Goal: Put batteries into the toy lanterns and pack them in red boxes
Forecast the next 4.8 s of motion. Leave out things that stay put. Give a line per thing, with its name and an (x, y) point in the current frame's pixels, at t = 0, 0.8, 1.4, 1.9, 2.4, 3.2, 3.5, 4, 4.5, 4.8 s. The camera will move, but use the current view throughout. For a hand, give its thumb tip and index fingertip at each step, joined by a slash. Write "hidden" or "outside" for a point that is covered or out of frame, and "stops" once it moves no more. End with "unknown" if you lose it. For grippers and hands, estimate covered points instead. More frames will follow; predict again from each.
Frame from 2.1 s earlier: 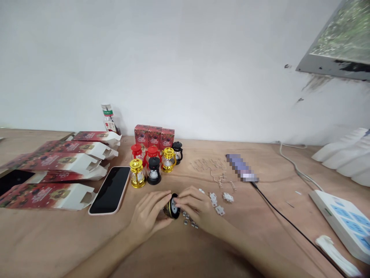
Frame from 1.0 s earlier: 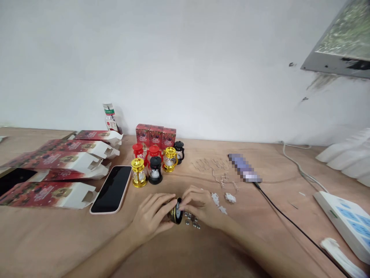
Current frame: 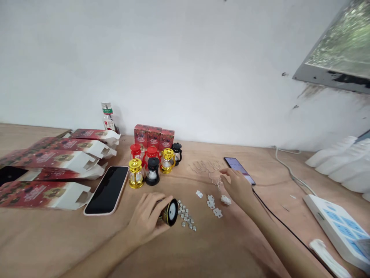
bronze and black toy lantern: (168, 212) (169, 213) (165, 213) (157, 204) (160, 198) stops
thin wire lantern handle: (215, 179) (216, 178) (188, 185) (184, 189) (188, 191) (181, 201) stops
left hand: (170, 214)/(172, 198) (169, 214)/(174, 199) (167, 215)/(167, 197) (163, 205)/(156, 191) (154, 192)/(150, 184) (155, 192)/(151, 185) (154, 191)/(151, 185) (156, 190)/(152, 186) stops
right hand: (223, 174)/(219, 174) (227, 174)/(220, 174) (194, 186)/(188, 182) (188, 190)/(182, 178) (185, 191)/(191, 172) (179, 209)/(177, 191) stops

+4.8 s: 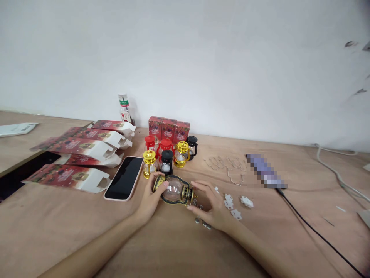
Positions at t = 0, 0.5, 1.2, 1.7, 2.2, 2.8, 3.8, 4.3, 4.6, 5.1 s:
bronze and black toy lantern: (174, 190) (174, 190) (173, 191) (174, 189) (175, 190) (176, 193) (177, 191) (181, 192) (188, 197) (205, 173)
left hand: (168, 181)/(163, 178) (168, 181)/(164, 177) (170, 180)/(164, 178) (169, 187)/(165, 177) (168, 193)/(165, 179) (165, 202)/(165, 182) (179, 208)/(176, 183) (186, 210)/(181, 186) (188, 221)/(182, 186) (108, 174)/(106, 155)
right hand: (190, 204)/(191, 184) (191, 205)/(190, 184) (190, 205)/(189, 186) (192, 201)/(192, 185) (192, 203)/(188, 186) (192, 201)/(188, 184) (193, 214)/(183, 203) (193, 201)/(194, 175) (192, 197)/(192, 177) (204, 175)/(198, 163)

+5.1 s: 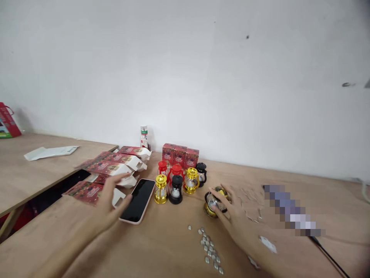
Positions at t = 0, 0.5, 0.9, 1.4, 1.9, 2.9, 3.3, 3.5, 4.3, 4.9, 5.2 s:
red printed cardboard box: (109, 168) (112, 170) (113, 166) (177, 157) (185, 161) (187, 171) (186, 173) (188, 175) (187, 179) stops
left hand: (129, 193)/(130, 175) (105, 175)/(118, 166) (115, 171)/(118, 160) (167, 165)/(174, 145) (171, 167)/(188, 155) (193, 189)/(193, 164) (192, 181)/(194, 164) (193, 183)/(195, 167) (197, 189)/(201, 165) (187, 183)/(197, 162) (184, 182)/(192, 167)
right hand: (215, 204)/(208, 191) (222, 208)/(214, 197) (225, 214)/(216, 205) (210, 179)/(198, 166) (208, 169)/(203, 174) (207, 167)/(205, 158) (207, 169)/(203, 162) (212, 164)/(201, 165) (198, 179)/(204, 165) (198, 179)/(199, 163) (196, 179)/(195, 164)

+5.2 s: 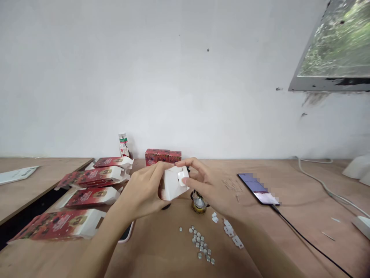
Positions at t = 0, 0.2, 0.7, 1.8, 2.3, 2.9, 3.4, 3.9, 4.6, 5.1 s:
bronze and black toy lantern: (199, 202) (199, 202) (199, 202) (199, 202) (208, 184) (181, 191) (179, 189) (176, 203) (183, 213) hidden
red printed cardboard box: (174, 182) (173, 183) (179, 185) (172, 193) (173, 204) (173, 210) (175, 213) (176, 218) (179, 216) (180, 221)
left hand: (169, 187)/(175, 170) (171, 186)/(175, 169) (192, 209)/(184, 169) (174, 209)/(163, 187) (173, 225)/(167, 196) (174, 224)/(167, 194) (177, 229)/(158, 204) unknown
right hand: (180, 181)/(178, 167) (178, 181)/(179, 167) (179, 187)/(176, 165) (203, 199)/(195, 179) (208, 193)/(212, 167) (187, 188)/(187, 165) (182, 193)/(183, 167) (182, 204)/(172, 200) (195, 189)/(176, 189) (182, 206)/(171, 186)

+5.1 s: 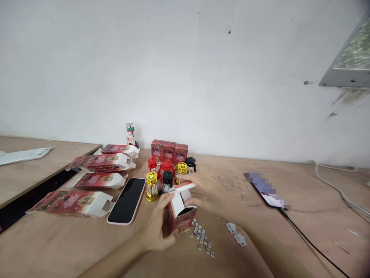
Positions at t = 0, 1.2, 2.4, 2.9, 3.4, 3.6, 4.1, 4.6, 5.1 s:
red printed cardboard box: (181, 212) (181, 210) (194, 155) (196, 154) stops
bunch of silver button batteries: (202, 238) (202, 238) (202, 238) (202, 238) (202, 238) (202, 238) (198, 237) (195, 236) (191, 236)
left hand: (175, 230)/(172, 197) (183, 234)/(183, 197) (184, 238)/(187, 212) (182, 233)/(189, 211) (183, 237)/(187, 211) (182, 232)/(188, 211) (182, 225)/(187, 204) (181, 228)/(188, 206) (181, 236)/(189, 208)
right hand: (186, 198)/(176, 177) (183, 218)/(172, 186) (197, 158)/(183, 159) unknown

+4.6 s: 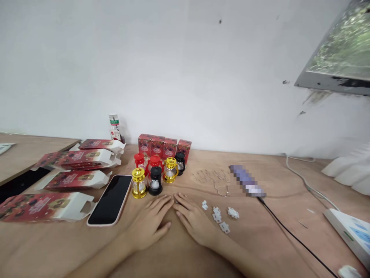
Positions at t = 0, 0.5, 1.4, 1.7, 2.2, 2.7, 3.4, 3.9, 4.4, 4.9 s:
left hand: (169, 224)/(176, 202) (169, 232)/(177, 203) (177, 237)/(180, 238) (178, 238)/(177, 239) (174, 229)/(176, 229) (179, 241)/(174, 243) (176, 234)/(180, 234) (181, 248)/(177, 247) (178, 233)/(177, 235) (183, 232)/(181, 229)
right hand: (180, 214)/(169, 205) (178, 247)/(169, 219) (195, 239)/(185, 234) (195, 239)/(186, 238) (198, 235)/(188, 230) (191, 243)/(183, 239) (190, 245)/(189, 243) (193, 239)/(192, 243) (194, 235)/(189, 233) (195, 236)/(189, 236)

